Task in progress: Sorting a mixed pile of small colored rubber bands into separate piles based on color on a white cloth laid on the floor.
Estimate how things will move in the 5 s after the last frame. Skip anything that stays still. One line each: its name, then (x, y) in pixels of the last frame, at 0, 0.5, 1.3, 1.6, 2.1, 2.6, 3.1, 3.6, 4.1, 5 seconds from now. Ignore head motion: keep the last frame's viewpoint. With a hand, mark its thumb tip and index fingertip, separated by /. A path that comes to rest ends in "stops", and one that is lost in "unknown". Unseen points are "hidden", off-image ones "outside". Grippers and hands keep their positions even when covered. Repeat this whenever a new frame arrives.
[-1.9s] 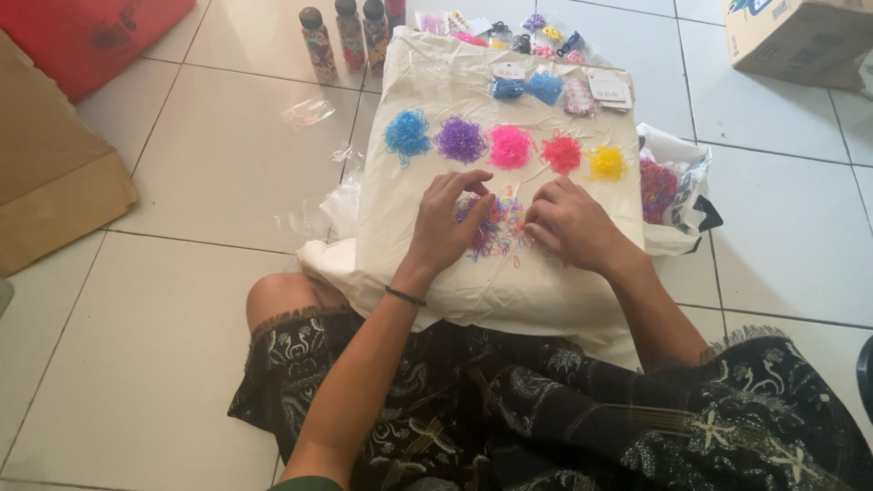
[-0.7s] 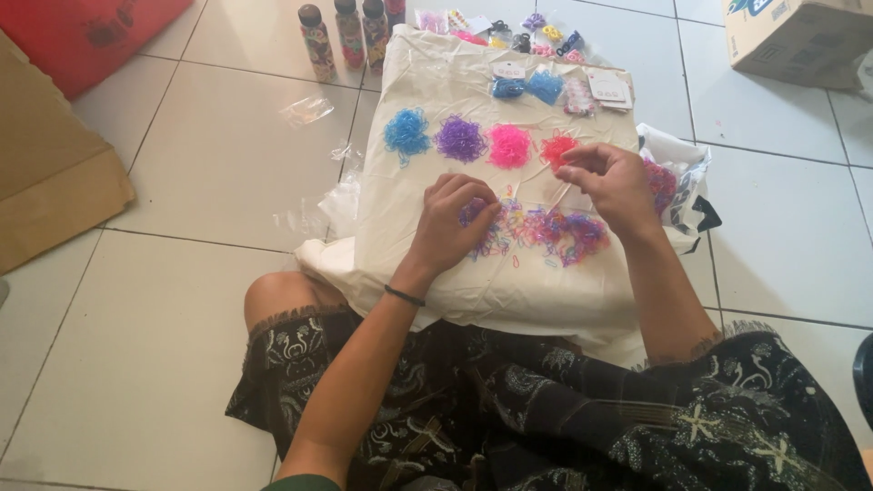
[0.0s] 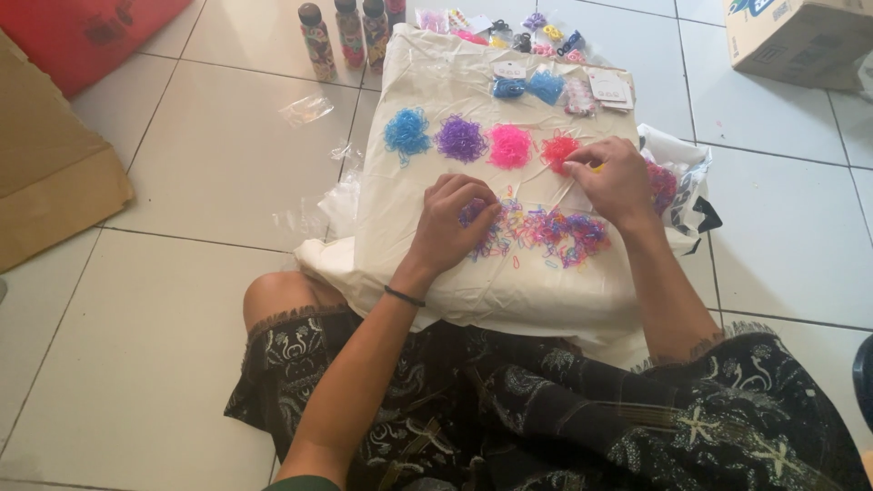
small pink rubber band: hidden (550, 168) (543, 158) (493, 132) hidden hidden hidden hidden hidden hidden
left hand: (498, 206)/(496, 202) (498, 206)/(496, 202) (502, 213)/(499, 206) (504, 211)/(500, 204) (507, 230)/(505, 222) (505, 217)/(501, 208) (480, 193)/(485, 187) (457, 184)/(459, 170) (459, 178)/(460, 170) (470, 135)/(468, 133)
right hand: (569, 167)/(572, 159) (562, 170)/(568, 168) (550, 159)/(550, 154) (499, 134)/(497, 129) (541, 204)/(535, 196) (527, 214)/(540, 210) (534, 169)/(534, 173) (488, 124)/(487, 126) (593, 144)/(603, 141) (603, 201)/(605, 195)

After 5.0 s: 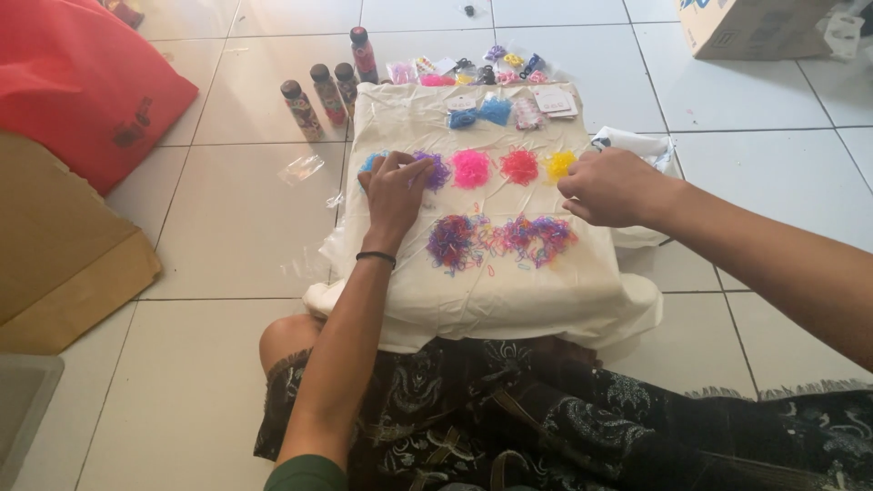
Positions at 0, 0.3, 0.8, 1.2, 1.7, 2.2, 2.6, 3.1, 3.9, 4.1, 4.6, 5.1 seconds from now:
left hand: (433, 165)/(431, 164) (420, 158)/(425, 154) (427, 161)/(422, 158) (424, 157)/(423, 152) (424, 160)/(418, 158) (426, 164)/(421, 157) (378, 167)/(374, 161) (423, 163)/(423, 170) (457, 218)/(459, 210) (454, 217)/(457, 210) (458, 218)/(459, 213) (460, 220)/(461, 215)
right hand: (570, 203)/(572, 197) (568, 203)/(570, 197) (562, 209)/(569, 199) (555, 209)/(562, 199) (561, 208)/(569, 200) (558, 209)/(566, 199) (560, 209)/(568, 200) (550, 207)/(555, 199) (489, 228)/(486, 216) (492, 228)/(489, 219) (478, 230)/(479, 214) (504, 223)/(501, 215)

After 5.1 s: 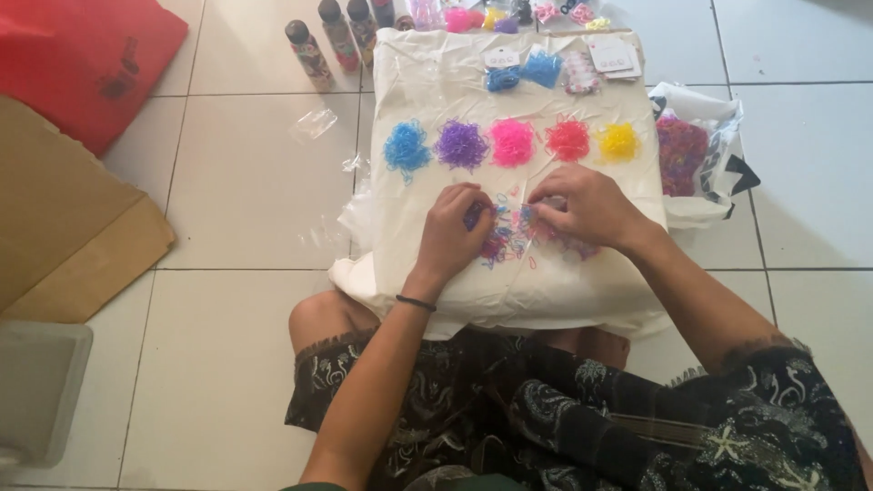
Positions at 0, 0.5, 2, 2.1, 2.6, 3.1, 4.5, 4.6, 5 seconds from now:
small blue rubber band: (527, 211) (495, 207) (501, 203) (502, 201) (495, 205) (501, 206) (478, 207) (473, 204) (458, 190)
left hand: (487, 211)/(489, 205) (488, 211)/(490, 206) (487, 204)/(490, 200) (490, 206)/(490, 201) (496, 214)/(495, 194) (492, 211)/(491, 203) (478, 214)/(473, 205) (469, 207)/(465, 199) (456, 192)/(453, 186)
right hand: (535, 210)/(531, 200) (502, 212)/(505, 202) (512, 202)/(509, 202) (513, 201)/(510, 200) (507, 210)/(504, 208) (514, 203)/(503, 207) (486, 213)/(489, 190) (486, 214)/(486, 191) (488, 206)/(486, 188)

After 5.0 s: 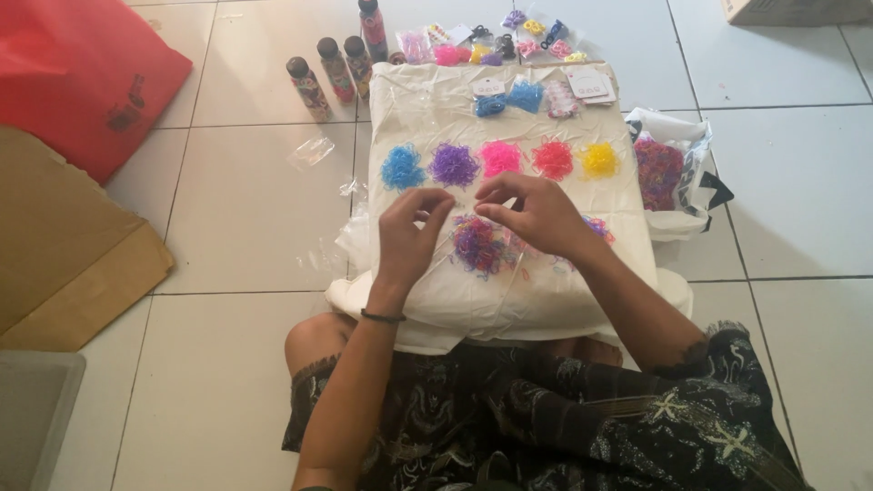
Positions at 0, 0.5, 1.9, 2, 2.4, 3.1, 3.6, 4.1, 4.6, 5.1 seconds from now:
mixed pile of colored rubber bands: (491, 245) (552, 235) (496, 239) (500, 240) (508, 241) (514, 237) (525, 231) (530, 232) (538, 233) (539, 226)
small red rubber band: hidden hidden hidden hidden hidden hidden hidden (503, 211) (520, 200) (533, 186)
left hand: (451, 203)/(448, 197) (429, 189)/(427, 183) (470, 222)/(471, 215) (471, 222)/(471, 215) (473, 224)/(473, 216) (478, 223)/(478, 214) (503, 222)/(497, 216) (502, 215)/(497, 209) (513, 202)/(518, 197) (530, 191)/(529, 187)
right hand: (481, 215)/(478, 199) (459, 250)/(451, 240) (510, 250)/(503, 240) (524, 247)/(516, 239) (537, 244)/(528, 231) (540, 240)/(537, 231) (540, 239)/(539, 229) (543, 238)/(539, 221) (544, 242)/(543, 217) (547, 240)/(546, 212)

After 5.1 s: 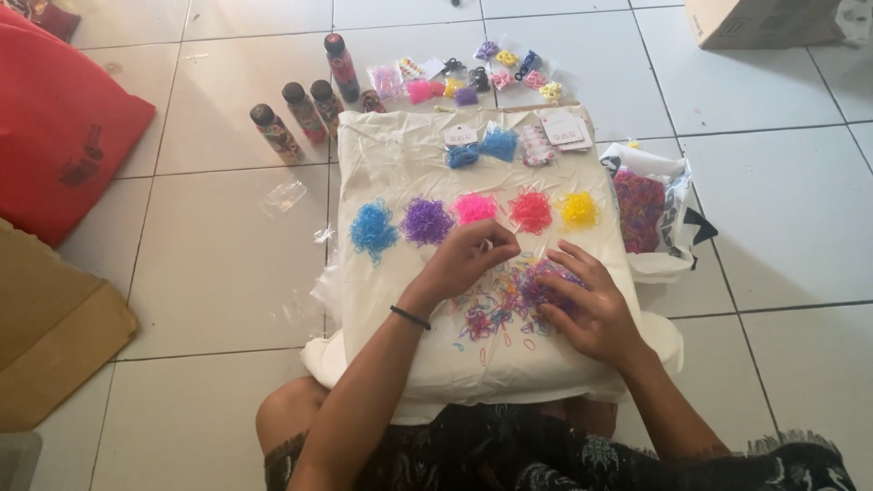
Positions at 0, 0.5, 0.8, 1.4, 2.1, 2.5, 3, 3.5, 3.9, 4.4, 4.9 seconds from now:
mixed pile of colored rubber bands: (529, 293) (562, 294) stops
small red rubber band: (520, 250) (521, 252) (527, 247) (529, 234) hidden hidden hidden hidden hidden hidden hidden
small yellow rubber bands: hidden hidden hidden hidden hidden hidden hidden (570, 277) (595, 266) (588, 271) (583, 277)
left hand: (517, 256)/(516, 249) (520, 255)/(516, 251) (525, 250)/(520, 247) (528, 236)/(523, 230) (554, 217)/(552, 199) (518, 279)/(514, 268) (517, 264)/(514, 265) (568, 289)/(565, 272) (522, 258)/(524, 252) (528, 265)/(519, 258) (585, 286)/(580, 266)
right hand: (539, 310)/(536, 280) (540, 316)/(549, 254) (539, 323)/(550, 252) (555, 308)/(565, 246) (597, 263)/(587, 241) (591, 264)/(583, 245) (594, 262)/(584, 246) (570, 290)/(568, 279) (596, 269)/(592, 265) (588, 274)/(587, 271) (582, 285)/(581, 276)

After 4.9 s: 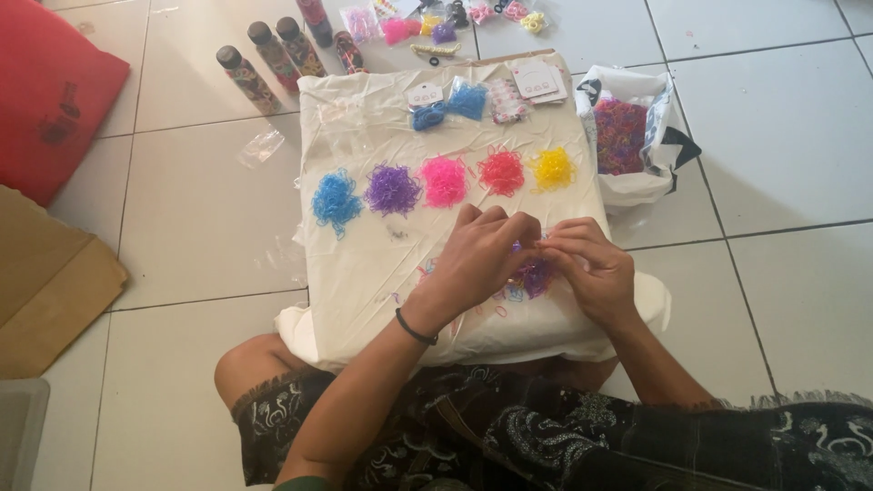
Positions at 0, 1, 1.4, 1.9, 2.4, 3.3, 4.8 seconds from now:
small yellow rubber bands: (539, 245) (551, 234) (541, 241) (547, 238) (553, 234) (564, 228) (489, 218)
left hand: (540, 256)/(533, 235) (503, 218)/(499, 210) (522, 239)/(517, 218) (539, 250)/(543, 240) (545, 233)/(537, 211) (562, 235)/(542, 216) (488, 221)/(466, 210)
right hand: (540, 253)/(539, 243) (555, 239)/(552, 239) (547, 246)/(542, 243) (540, 251)/(539, 248) (560, 242)/(557, 239) (566, 234)/(569, 231) (498, 231)/(496, 223)

